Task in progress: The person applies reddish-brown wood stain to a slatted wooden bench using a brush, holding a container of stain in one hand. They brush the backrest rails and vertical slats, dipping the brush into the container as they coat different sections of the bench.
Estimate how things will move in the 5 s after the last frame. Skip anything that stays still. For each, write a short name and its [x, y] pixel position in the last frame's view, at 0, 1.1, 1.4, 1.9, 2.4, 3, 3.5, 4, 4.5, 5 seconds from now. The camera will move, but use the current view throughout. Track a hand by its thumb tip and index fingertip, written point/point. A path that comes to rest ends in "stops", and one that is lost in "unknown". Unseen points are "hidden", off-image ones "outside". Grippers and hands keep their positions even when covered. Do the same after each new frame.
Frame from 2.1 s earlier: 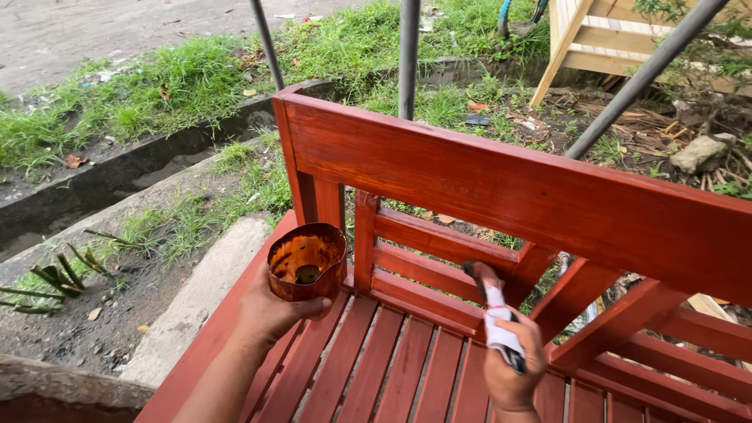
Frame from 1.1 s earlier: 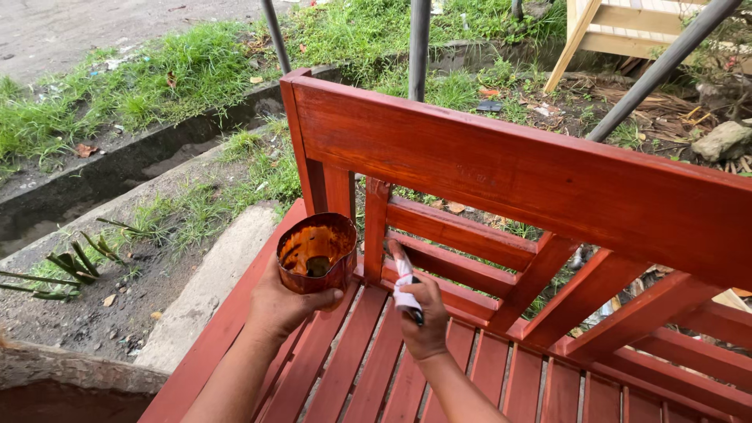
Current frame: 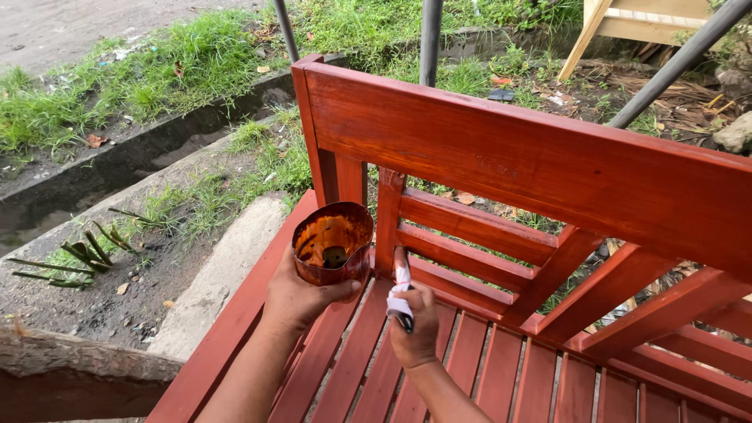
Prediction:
paintbrush wrapped in white cloth: [401, 290] [534, 337] [461, 305] [392, 272] [533, 335] [409, 288] [427, 309] [441, 305] [513, 344] [407, 315]
right hand: [394, 309]/[397, 292] [525, 353]/[535, 344] [447, 316]/[457, 310] [382, 282]/[386, 274] [526, 353]/[533, 342] [398, 289]/[403, 285] [416, 306]/[427, 305] [431, 306]/[437, 299] [509, 357]/[513, 347] [413, 339]/[408, 342]

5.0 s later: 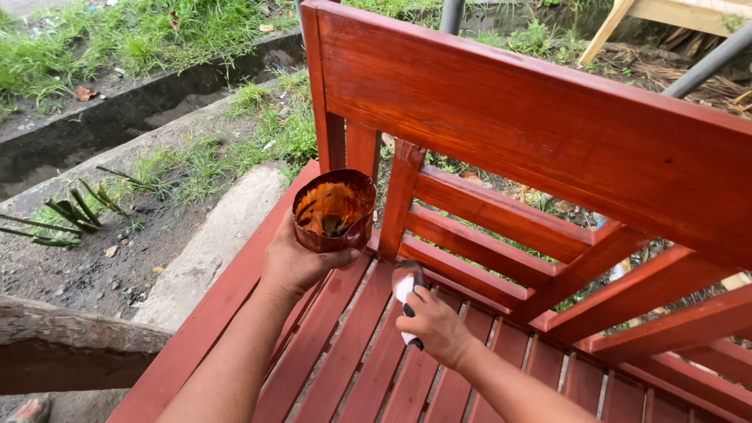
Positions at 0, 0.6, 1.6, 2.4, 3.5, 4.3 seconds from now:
stain-coated round container: [334, 213] [336, 206] [344, 209] [345, 210] [347, 208] [360, 210]
paintbrush wrapped in white cloth: [409, 301] [399, 299] [507, 350] [393, 277] [411, 280] [412, 281]
left hand: [355, 254]/[317, 206] [361, 247]/[321, 198] [365, 253]/[336, 199] [365, 252]/[333, 200] [369, 251]/[336, 197] [378, 254]/[338, 201]
right hand: [413, 327]/[408, 329] [397, 311]/[398, 312] [510, 359]/[504, 358] [393, 286]/[388, 283] [402, 271]/[411, 272] [406, 293]/[403, 279]

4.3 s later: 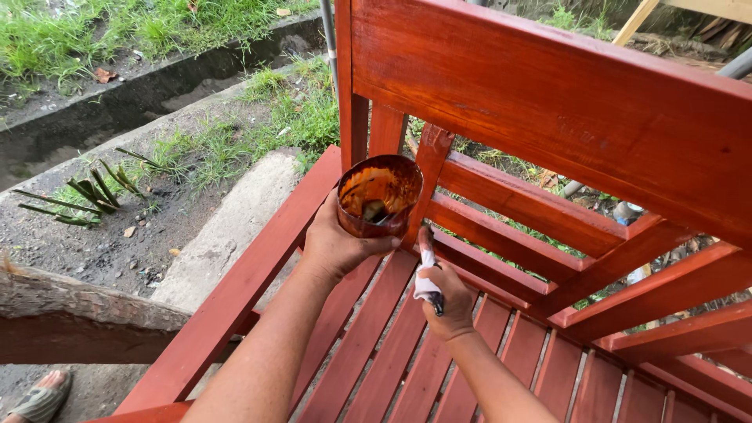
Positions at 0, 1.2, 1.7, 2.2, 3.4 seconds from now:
stain-coated round container: [380, 197] [403, 231] [375, 231] stops
paintbrush wrapped in white cloth: [429, 271] [422, 257] [495, 269] [456, 256] [474, 264]
left hand: [397, 242]/[358, 187] [396, 281]/[388, 206] [376, 273]/[349, 209] stops
right hand: [422, 283]/[420, 268] [421, 269]/[413, 254] [507, 272]/[513, 264] [456, 245]/[471, 245] [478, 244]/[478, 251]

